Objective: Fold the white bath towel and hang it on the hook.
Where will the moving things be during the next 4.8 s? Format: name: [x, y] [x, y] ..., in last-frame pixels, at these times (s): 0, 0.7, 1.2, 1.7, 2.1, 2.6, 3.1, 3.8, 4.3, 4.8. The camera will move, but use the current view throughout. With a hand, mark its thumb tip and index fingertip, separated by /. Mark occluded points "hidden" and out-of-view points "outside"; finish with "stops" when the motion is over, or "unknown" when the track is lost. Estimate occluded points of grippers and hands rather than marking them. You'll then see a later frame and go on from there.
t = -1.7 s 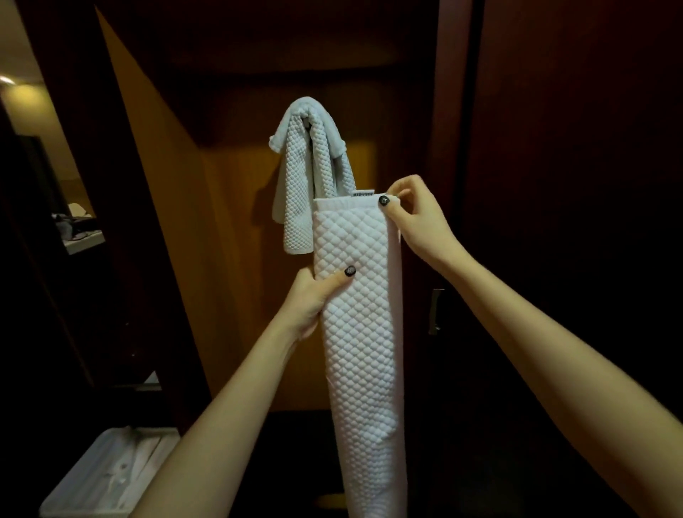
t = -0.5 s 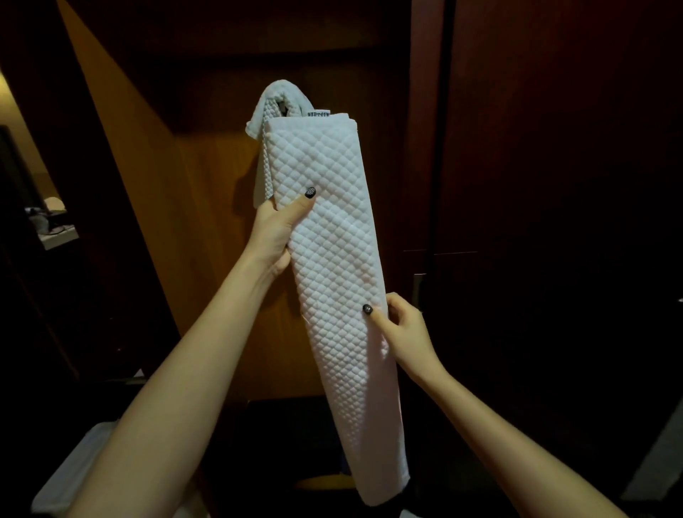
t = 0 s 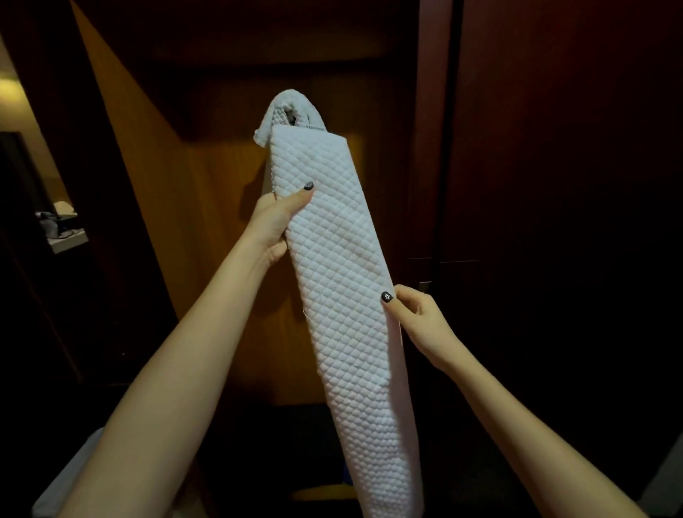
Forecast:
white waffle-textured bath towel: [350, 315] [360, 357] [344, 335] [347, 313] [350, 304] [349, 303] [350, 295] [348, 284] [312, 205] [272, 84]
left hand: [316, 194]/[315, 191] [350, 323]/[352, 311] [309, 261]/[317, 255] [309, 234]/[318, 227] [313, 216]/[323, 211] [312, 218]/[315, 213] [311, 209]/[325, 207] [296, 209]/[299, 205] [249, 168]/[251, 163] [225, 73]/[232, 76]
right hand: [382, 292]/[376, 308] [371, 271]/[373, 273] [367, 319]/[366, 305] [381, 311]/[386, 323] [391, 297]/[389, 288] [387, 303]/[402, 326] [380, 284]/[373, 287] [360, 245]/[369, 271] [334, 190]/[348, 212] [309, 80]/[321, 101]

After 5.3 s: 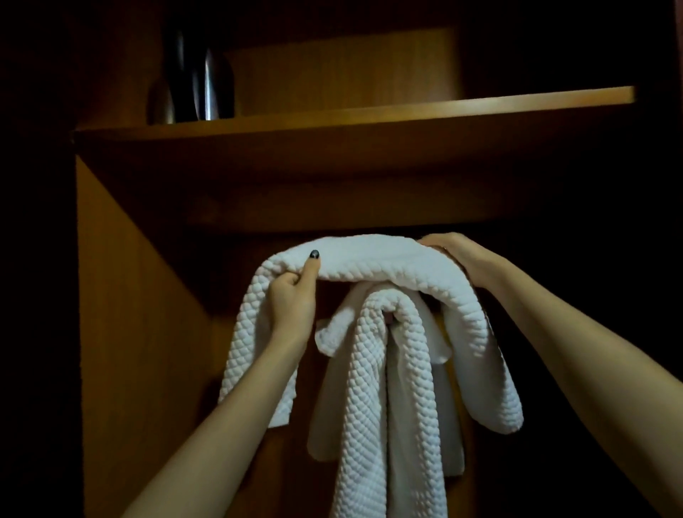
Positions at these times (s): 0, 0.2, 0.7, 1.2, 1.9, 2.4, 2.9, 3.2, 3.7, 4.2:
white waffle-textured bath towel: [368, 258] [370, 269] [375, 273] [381, 262] [383, 279] [390, 280] [386, 280] [390, 293] [397, 298] [397, 298]
left hand: [313, 254]/[313, 293] [324, 261]/[327, 298] [317, 313]/[310, 282] [348, 273]/[355, 259] [374, 357]/[346, 305] [373, 378]/[340, 317] [371, 383]/[339, 324] [380, 468]/[361, 402] outside unknown
right hand: [413, 247]/[418, 259] [415, 274]/[408, 280] [421, 258]/[413, 252] [402, 258]/[393, 253] [410, 331]/[408, 299] [454, 369]/[438, 364] [395, 393]/[419, 339] [441, 470]/[458, 411] outside unknown

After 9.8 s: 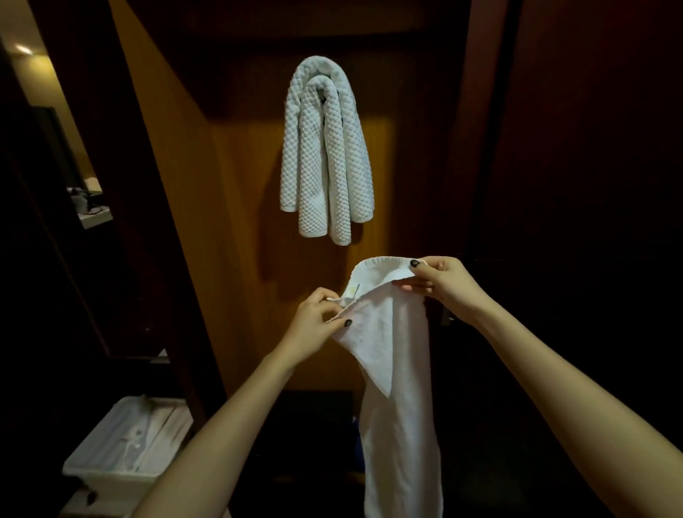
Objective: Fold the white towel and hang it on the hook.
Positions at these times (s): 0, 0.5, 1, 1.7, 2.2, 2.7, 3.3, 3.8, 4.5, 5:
white towel with blue flower logo: [397, 390] [386, 387] [372, 376] [349, 390] [376, 387] [345, 378] [360, 383] [384, 376] [381, 354] [381, 331]
left hand: [346, 316]/[345, 316] [334, 283]/[337, 285] [323, 261]/[325, 262] [307, 264]/[305, 259] [309, 274]/[310, 271] [334, 255]/[333, 253] [340, 266]/[341, 268] [358, 284]/[351, 286] [358, 230]/[352, 213] [361, 194]/[357, 208]
right hand: [409, 263]/[399, 276] [429, 281]/[424, 276] [423, 287]/[420, 277] [411, 287]/[433, 297] [421, 266]/[426, 272] [420, 260]/[420, 267] [373, 293]/[390, 297] [393, 284]/[407, 287] [399, 231]/[410, 226] [395, 218]/[386, 221]

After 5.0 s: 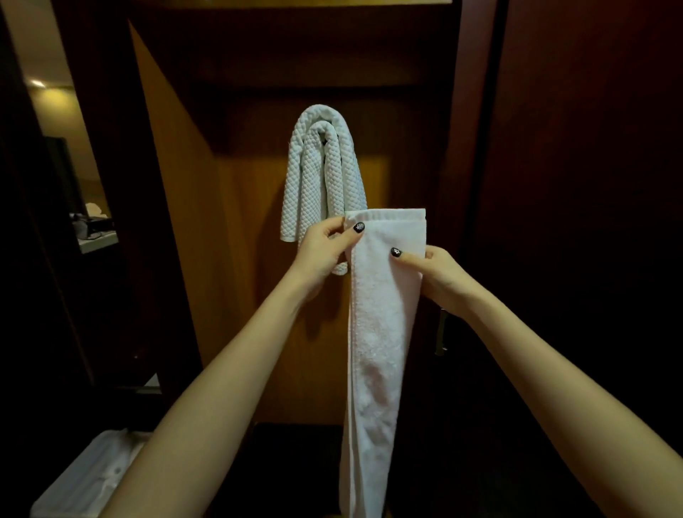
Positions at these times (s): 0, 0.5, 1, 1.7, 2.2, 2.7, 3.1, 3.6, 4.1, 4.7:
white towel with blue flower logo: [377, 358] [367, 385] [363, 381] [383, 379] [380, 369] [391, 396] [392, 375] [375, 378] [372, 370] [383, 361]
left hand: [359, 228]/[355, 240] [349, 330]/[339, 321] [354, 336]/[335, 317] [374, 338]/[350, 347] [375, 333]/[367, 321] [377, 304]/[358, 313] [387, 292]/[365, 301] [346, 331]/[344, 325] [357, 358]/[349, 357] [372, 359]/[369, 345]
right hand: [390, 250]/[382, 254] [375, 256]/[369, 242] [385, 257]/[380, 242] [397, 236]/[390, 226] [405, 228]/[395, 223] [439, 280]/[398, 320] [410, 321]/[401, 316] [389, 294]/[381, 291] [397, 279]/[387, 274] [387, 286]/[380, 272]

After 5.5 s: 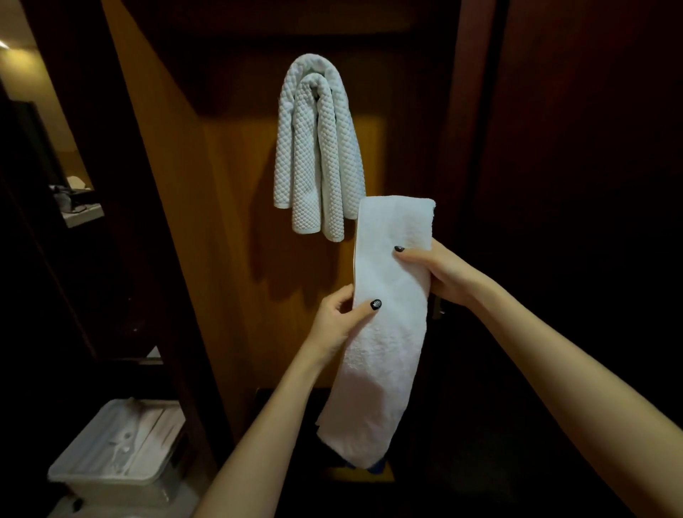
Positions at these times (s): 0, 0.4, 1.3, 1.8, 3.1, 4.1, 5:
white towel with blue flower logo: [388, 310] [391, 319] [415, 304] [427, 314] [342, 172] [305, 46] [353, 84]
left hand: [380, 304]/[380, 292] [382, 316]/[361, 320] [395, 343]/[383, 352] [414, 352]/[393, 322] [294, 172]/[296, 176] [275, 38]/[276, 48] [297, 68]/[299, 66]
right hand: [391, 250]/[383, 234] [403, 250]/[396, 234] [435, 235]/[428, 231] [442, 223]/[427, 228] [410, 152]/[407, 148] [357, 43]/[356, 45] [369, 81]/[358, 99]

